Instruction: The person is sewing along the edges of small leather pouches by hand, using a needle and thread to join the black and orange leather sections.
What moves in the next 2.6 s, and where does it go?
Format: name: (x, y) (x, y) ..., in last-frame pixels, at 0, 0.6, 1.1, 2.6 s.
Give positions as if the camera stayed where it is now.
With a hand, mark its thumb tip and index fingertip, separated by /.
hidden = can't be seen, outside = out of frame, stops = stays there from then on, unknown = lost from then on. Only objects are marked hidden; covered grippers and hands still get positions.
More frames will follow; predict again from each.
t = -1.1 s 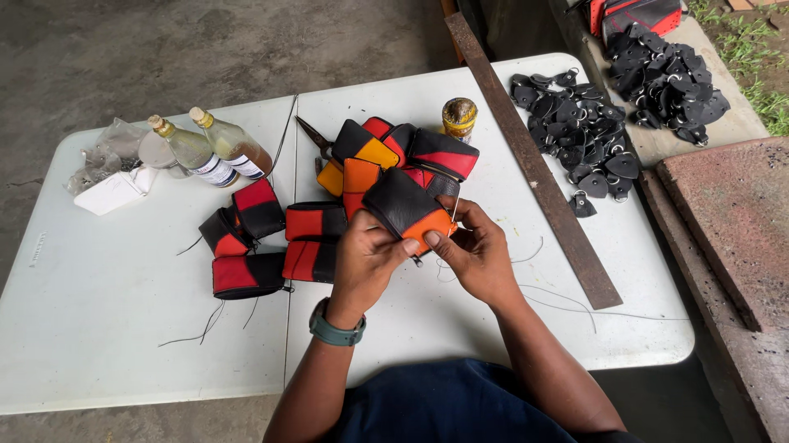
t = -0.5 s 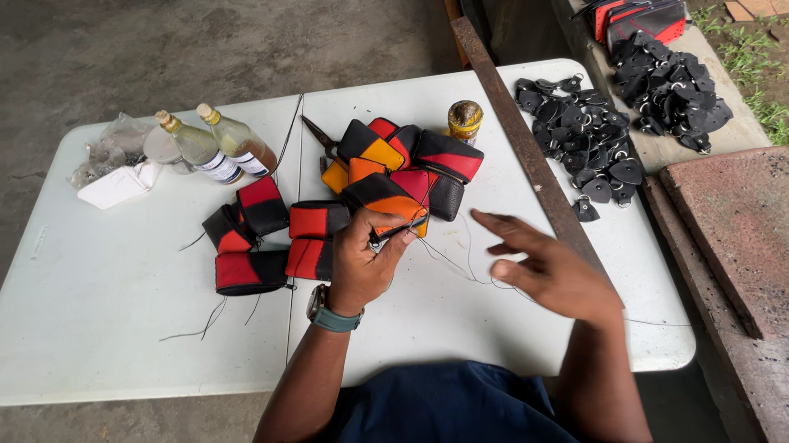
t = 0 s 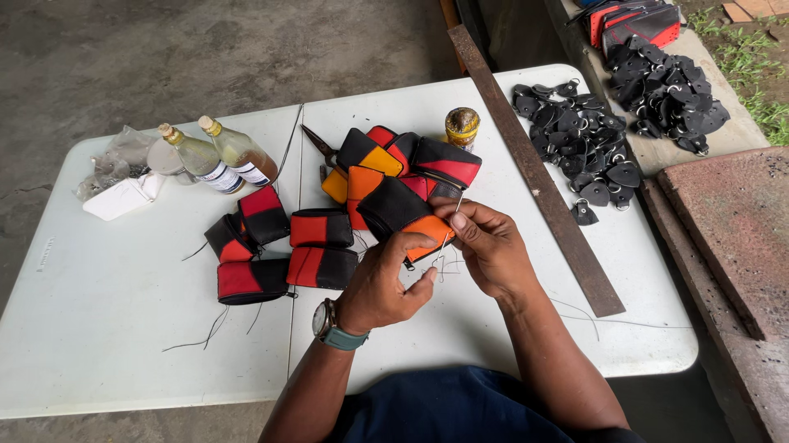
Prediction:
black and orange leather pouch: (404, 218) (401, 224) (377, 229) (396, 253)
sewing needle with black thread: (454, 219) (529, 172) hidden (517, 184)
left hand: (435, 268)/(426, 236) (428, 251)/(418, 238) (391, 265)/(375, 245) (395, 277)/(383, 239)
right hand: (459, 214)/(442, 212) (535, 163)/(527, 164) (640, 165)/(638, 173) (510, 201)/(504, 219)

